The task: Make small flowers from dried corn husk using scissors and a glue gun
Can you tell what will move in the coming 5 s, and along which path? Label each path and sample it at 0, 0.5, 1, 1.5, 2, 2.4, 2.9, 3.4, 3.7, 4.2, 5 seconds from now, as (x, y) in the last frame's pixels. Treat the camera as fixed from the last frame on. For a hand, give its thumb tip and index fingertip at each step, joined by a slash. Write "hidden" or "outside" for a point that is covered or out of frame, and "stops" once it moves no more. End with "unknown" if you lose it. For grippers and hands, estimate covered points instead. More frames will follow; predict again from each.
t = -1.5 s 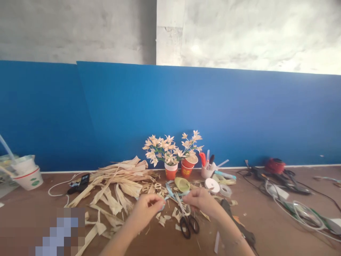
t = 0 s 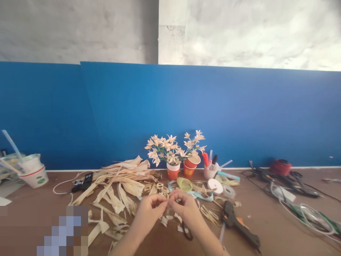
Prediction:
thin corn husk strip: (168, 203) (168, 203) (168, 203) (198, 188) (174, 190) (169, 201) (149, 195) (153, 189) (156, 196) (160, 196) (162, 196)
left hand: (167, 202)/(169, 205) (166, 202)/(167, 207) (165, 204)/(167, 210) (139, 188)/(140, 192) (157, 191)/(159, 205) (145, 190)/(143, 199) (132, 188)/(128, 197) (152, 184)/(151, 191) (158, 198)/(156, 204) (156, 195)/(160, 198) (158, 197)/(161, 198)
right hand: (169, 201)/(170, 207) (170, 203)/(170, 207) (170, 205)/(170, 210) (198, 185)/(195, 184) (177, 192)/(177, 195) (167, 201)/(169, 205) (153, 195)/(150, 198) (155, 188)/(152, 193) (158, 197)/(157, 201) (161, 197)/(163, 199) (160, 194)/(164, 200)

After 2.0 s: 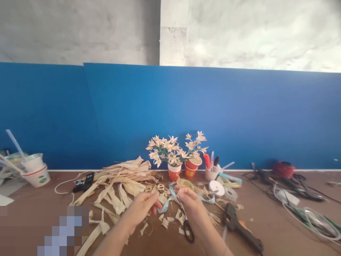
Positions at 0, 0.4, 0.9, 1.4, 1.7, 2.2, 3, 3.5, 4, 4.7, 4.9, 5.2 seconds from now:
thin corn husk strip: (176, 192) (171, 202) (150, 196) (154, 190) (157, 198) (161, 197) (163, 197) (162, 196) (162, 197) (165, 196) (164, 199) (164, 199)
left hand: (158, 192)/(160, 207) (146, 191)/(144, 201) (133, 189)/(129, 198) (153, 185)/(152, 193) (159, 200)/(157, 205) (157, 196)/(161, 200) (159, 198)/(162, 199) (160, 195)/(162, 201) (159, 194)/(159, 202) (158, 200)/(167, 187) (161, 201)/(169, 196) (160, 200)/(165, 203)
right hand: (179, 193)/(179, 197) (168, 203)/(171, 207) (154, 197)/(151, 199) (156, 190)/(153, 194) (160, 198)/(158, 202) (162, 198)/(164, 200) (162, 196)/(165, 202) (160, 198)/(161, 194) (166, 198)/(164, 202) (169, 199)/(168, 201) (167, 200)/(166, 208) (168, 198)/(166, 206)

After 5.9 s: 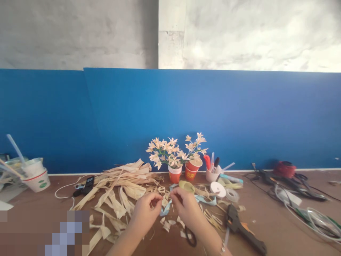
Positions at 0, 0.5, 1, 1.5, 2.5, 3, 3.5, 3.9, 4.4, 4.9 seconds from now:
left hand: (159, 201)/(164, 201) (161, 197)/(161, 201) (159, 189)/(160, 203) (163, 194)/(160, 207) (162, 200)/(164, 203) (159, 202)/(163, 205) (160, 201)/(165, 202) (160, 199)/(161, 204) (164, 199)/(161, 207) (162, 196)/(161, 205)
right hand: (172, 195)/(171, 201) (172, 195)/(172, 201) (171, 196)/(171, 199) (166, 206)/(164, 209) (164, 197)/(166, 196) (166, 204)/(165, 208) (162, 197)/(165, 204) (163, 203)/(160, 196) (166, 206)/(161, 205) (165, 204)/(160, 204)

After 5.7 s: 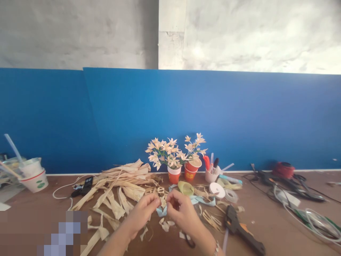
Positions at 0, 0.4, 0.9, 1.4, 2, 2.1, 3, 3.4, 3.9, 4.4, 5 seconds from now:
left hand: (162, 198)/(160, 207) (159, 196)/(160, 203) (161, 196)/(161, 201) (164, 204)/(169, 200) (163, 202)/(166, 206) (163, 202)/(165, 206) (161, 203)/(163, 207) (163, 205)/(163, 208) (159, 203)/(162, 208) (159, 203)/(163, 207) (157, 202)/(159, 209)
right hand: (168, 206)/(168, 206) (169, 201)/(165, 204) (171, 204)/(167, 207) (167, 209)/(169, 211) (166, 203)/(168, 208) (165, 204)/(168, 208) (168, 204)/(166, 208) (168, 204)/(165, 207) (168, 204)/(164, 204) (169, 205)/(165, 206) (164, 200)/(163, 205)

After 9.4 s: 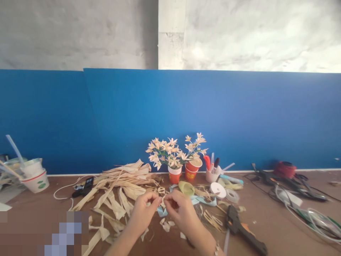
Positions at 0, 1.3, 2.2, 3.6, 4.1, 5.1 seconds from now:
thin corn husk strip: (163, 201) (164, 200) (164, 199) (165, 202) (169, 204) (167, 205)
left hand: (161, 197)/(159, 207) (159, 201)/(162, 205) (165, 200)/(165, 201) (172, 204)/(171, 214) (171, 204)/(169, 212) (169, 204)/(168, 209)
right hand: (168, 201)/(165, 206) (170, 200)/(167, 204) (166, 199)/(163, 196) (165, 197)/(173, 206) (166, 196)/(168, 203) (241, 221)/(236, 212)

